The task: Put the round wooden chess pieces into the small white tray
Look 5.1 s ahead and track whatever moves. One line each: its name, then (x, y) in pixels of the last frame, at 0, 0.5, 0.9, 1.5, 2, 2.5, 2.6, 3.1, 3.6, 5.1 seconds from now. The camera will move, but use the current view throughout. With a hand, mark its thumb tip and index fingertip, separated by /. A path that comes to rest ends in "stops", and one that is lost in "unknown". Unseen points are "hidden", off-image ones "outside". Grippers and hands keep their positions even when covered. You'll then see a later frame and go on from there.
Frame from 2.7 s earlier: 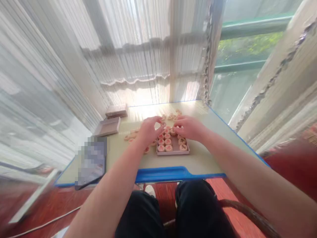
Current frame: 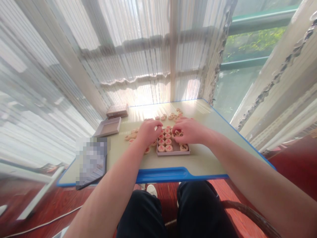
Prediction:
round wooden chess piece: (175, 135) (175, 141) (175, 146) (175, 147) (176, 146) (176, 147) (176, 148) (176, 147) (176, 142) (175, 139)
right hand: (176, 137)/(174, 136) (177, 144)/(175, 142) (177, 148)/(175, 147) (178, 150)/(174, 147) (178, 147)/(175, 149) (177, 149)/(176, 149) (177, 149)/(177, 148) (177, 143)/(176, 145) (176, 147)/(177, 142) (177, 139)/(176, 138)

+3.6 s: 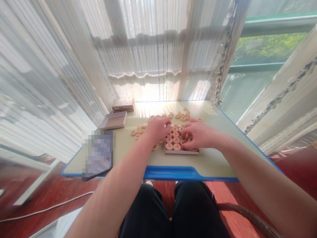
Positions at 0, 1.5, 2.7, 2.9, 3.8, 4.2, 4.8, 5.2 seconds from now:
right hand: (184, 147)/(185, 142) (185, 138)/(184, 138) (197, 122)/(192, 122) (195, 125)/(194, 124) (194, 130)/(193, 129) (194, 128)/(194, 129) (194, 129)/(191, 125) (194, 129)/(193, 127)

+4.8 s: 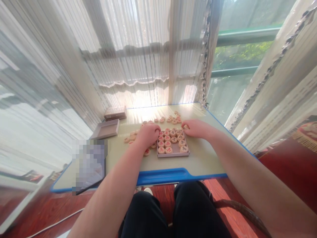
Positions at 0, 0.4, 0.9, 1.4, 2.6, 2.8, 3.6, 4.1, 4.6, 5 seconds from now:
right hand: (186, 131)/(182, 127) (185, 130)/(185, 129) (185, 130)/(186, 127) (184, 127)/(185, 125) (175, 140)/(175, 139) (174, 140)/(174, 138) (176, 141)/(171, 136) (177, 141)/(171, 138) (179, 130)/(176, 127) (185, 131)/(181, 128)

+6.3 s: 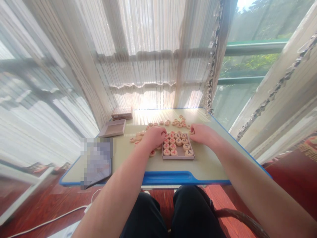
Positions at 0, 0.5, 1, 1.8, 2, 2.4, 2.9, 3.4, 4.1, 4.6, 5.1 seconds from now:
round wooden chess piece: (192, 132) (193, 132) (191, 133) (191, 133) (191, 133) (191, 133) (191, 133) (193, 132) (185, 140) (180, 149) (180, 150)
round wooden chess piece: hidden hidden hidden (193, 125) (201, 125) (201, 127) hidden hidden hidden (203, 130) (203, 130)
left hand: (163, 133)/(167, 135) (163, 133)/(166, 135) (164, 133)/(166, 135) (163, 133)/(166, 135) (163, 133)/(166, 135) (162, 133)/(165, 134) (163, 133)/(166, 134) (162, 133)/(166, 134) (158, 128)/(161, 130) (160, 129)/(163, 132) (160, 130)/(163, 133)
right hand: (193, 136)/(192, 133) (193, 138)/(192, 136) (182, 135)/(180, 131) (193, 124)/(195, 124) (199, 125)/(203, 126) (200, 127)/(201, 126) (196, 131)/(198, 133) (193, 131)/(192, 129) (182, 143)/(185, 142) (182, 150)/(188, 149) (183, 150)/(185, 149)

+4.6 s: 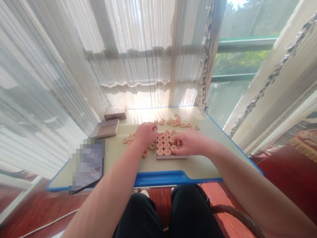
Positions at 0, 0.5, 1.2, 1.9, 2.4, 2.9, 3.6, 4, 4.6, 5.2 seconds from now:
right hand: (175, 149)/(182, 148) (177, 149)/(179, 148) (178, 147)/(175, 149) (180, 143)/(178, 147) (182, 141)/(179, 145) (182, 141)/(181, 145) (179, 144)/(182, 148) (173, 141)/(172, 138) (174, 139)/(175, 140) (178, 138)/(178, 140)

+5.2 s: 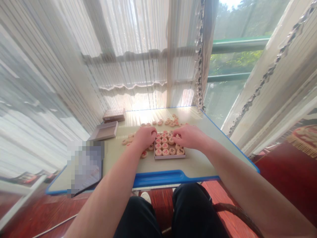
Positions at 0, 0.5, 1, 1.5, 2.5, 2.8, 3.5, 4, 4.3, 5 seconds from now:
right hand: (175, 137)/(176, 140) (175, 135)/(176, 138) (175, 134)/(176, 136) (175, 135)/(176, 137) (181, 126)/(175, 119) (177, 126)/(173, 126) (179, 129)/(177, 128) (176, 129)/(176, 127) (172, 154)/(170, 151) (174, 147)/(171, 149)

